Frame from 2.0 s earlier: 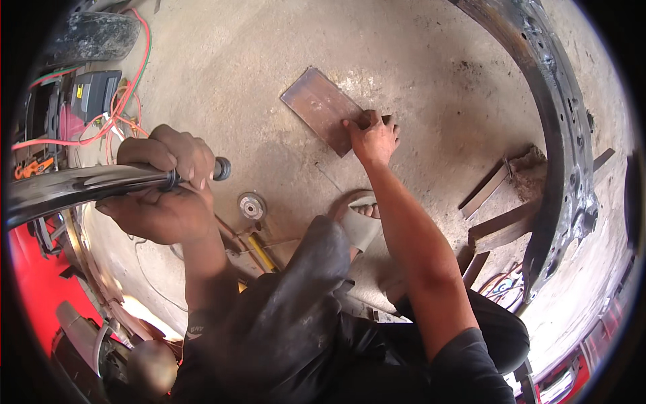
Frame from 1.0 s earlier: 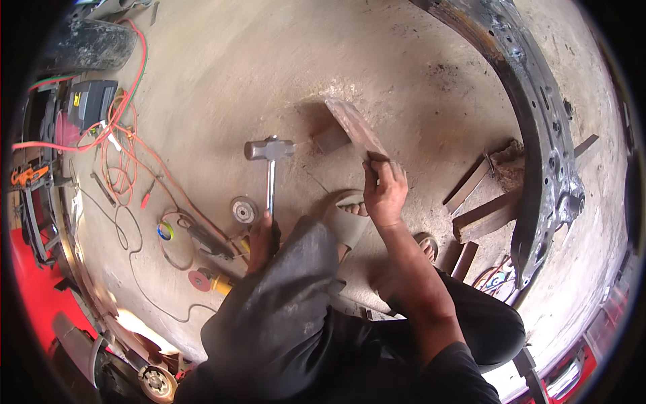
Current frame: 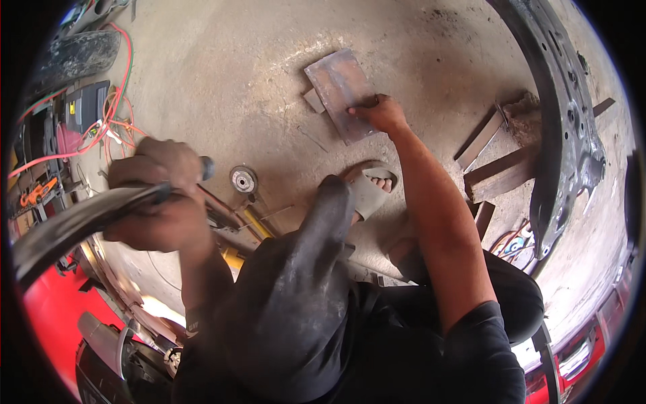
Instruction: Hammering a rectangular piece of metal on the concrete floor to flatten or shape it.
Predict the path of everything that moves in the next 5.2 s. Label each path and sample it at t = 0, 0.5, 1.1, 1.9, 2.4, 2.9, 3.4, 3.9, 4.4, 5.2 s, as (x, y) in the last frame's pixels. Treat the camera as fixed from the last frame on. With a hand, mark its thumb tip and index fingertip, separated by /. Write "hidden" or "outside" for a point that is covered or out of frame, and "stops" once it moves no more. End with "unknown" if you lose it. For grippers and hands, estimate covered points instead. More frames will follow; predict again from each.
short sledgehammer with shiny handle: (45, 237) (120, 114) (274, 88) (117, 71) (321, 93) (307, 86) (39, 189) (267, 144) (288, 148) (201, 77)
rusty rectangular metal plate: (344, 95) (339, 98) (345, 101) (351, 106) (358, 108) (343, 97) (337, 79) (337, 88) (349, 68) (347, 78)
left hand: (102, 233)/(161, 181) (174, 182)/(209, 177) (264, 150)/(273, 165) (172, 169)/(213, 168) (296, 149)/(295, 160) (291, 135)/(283, 144) (69, 177)/(130, 140) (276, 167)/(283, 184) (279, 180)/(288, 196) (220, 149)/(247, 151)
right hand: (352, 114)/(372, 104) (348, 114)/(367, 107) (359, 111)/(370, 109) (372, 113)/(385, 110) (380, 116)/(394, 113) (362, 104)/(377, 108) (361, 93)/(369, 92) (364, 100)/(367, 106) (382, 98)/(387, 95) (381, 89)/(411, 79)

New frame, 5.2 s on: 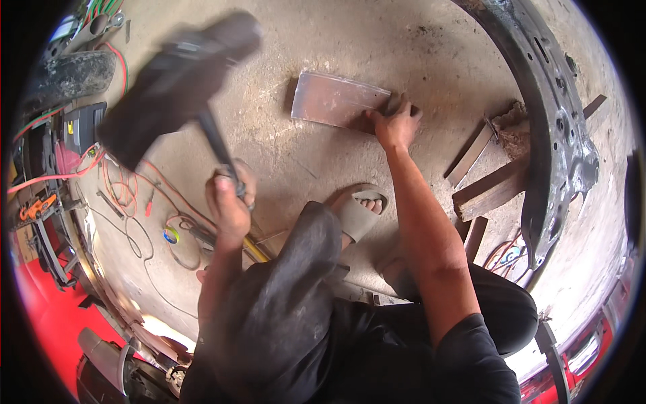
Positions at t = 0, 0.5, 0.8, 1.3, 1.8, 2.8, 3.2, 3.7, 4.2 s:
short sledgehammer with shiny handle: (199, 109) (212, 105) (82, 167) (241, 104) (231, 80) (298, 77) (291, 81) (139, 29) (159, 14)
rusty rectangular metal plate: (341, 102) (325, 105) (311, 100) (316, 99) (352, 116) (356, 120) (346, 116) (351, 108) (349, 98)
left hand: (218, 181)/(245, 180) (232, 178)/(258, 186) (195, 196)/(241, 173) (253, 165)/(268, 169) (238, 167)/(263, 173) (282, 140)/(283, 156) (282, 134)/(279, 148) (208, 127)/(247, 131) (199, 91)/(251, 113)
right hand: (375, 112)/(405, 100) (356, 110)/(369, 104) (344, 106)/(355, 107) (345, 109)/(356, 111) (382, 133)/(387, 135) (386, 142)/(392, 146) (379, 129)/(387, 130) (382, 118)/(389, 120) (380, 108)/(390, 110)

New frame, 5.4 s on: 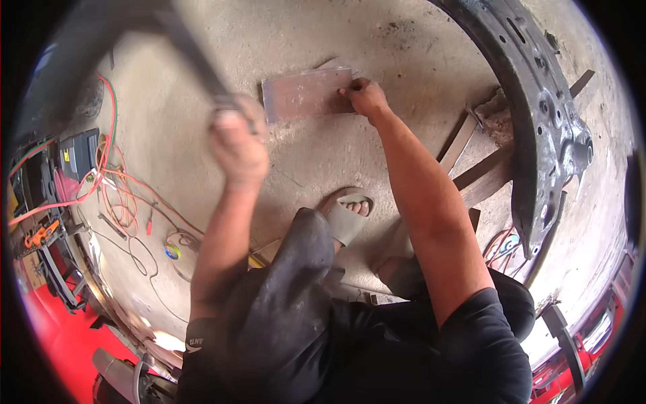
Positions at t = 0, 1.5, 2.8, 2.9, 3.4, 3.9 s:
short sledgehammer with shiny handle: (167, 25) (276, 162) (319, 44) (290, 6) (296, 69) (278, 188)
rusty rectangular metal plate: (308, 95) (356, 95) (359, 103) (350, 106) (352, 102) (347, 88)
left hand: (243, 110)/(266, 116) (276, 199)/(284, 218) (303, 96)/(294, 115) (277, 75)/(279, 99) (282, 131)/(276, 147) (273, 223)/(275, 234)
right hand: (343, 91)/(352, 89) (374, 62)/(379, 55) (367, 103)/(380, 108) (359, 106)/(372, 105) (361, 101)/(374, 104) (346, 80)/(362, 53)

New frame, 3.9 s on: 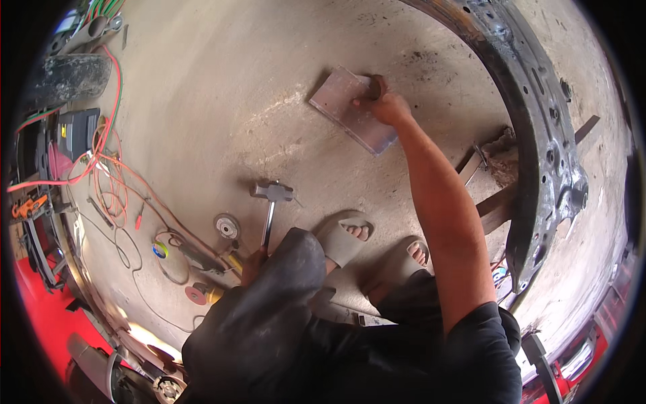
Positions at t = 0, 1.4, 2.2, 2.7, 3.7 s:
short sledgehammer with shiny handle: (272, 203) (71, 161) (221, 115) (43, 206) (303, 117)
rusty rectangular metal plate: (354, 110) (329, 149) (315, 138) (322, 133) (314, 118)
left hand: (263, 238)/(264, 249) (150, 235)/(186, 214) (243, 182)/(242, 185) (162, 218)/(200, 193) (272, 165)/(265, 172)
right hand: (355, 102)/(374, 76) (341, 139)/(355, 137) (326, 131)/(343, 132) (333, 128)/(349, 130) (333, 119)/(345, 121)

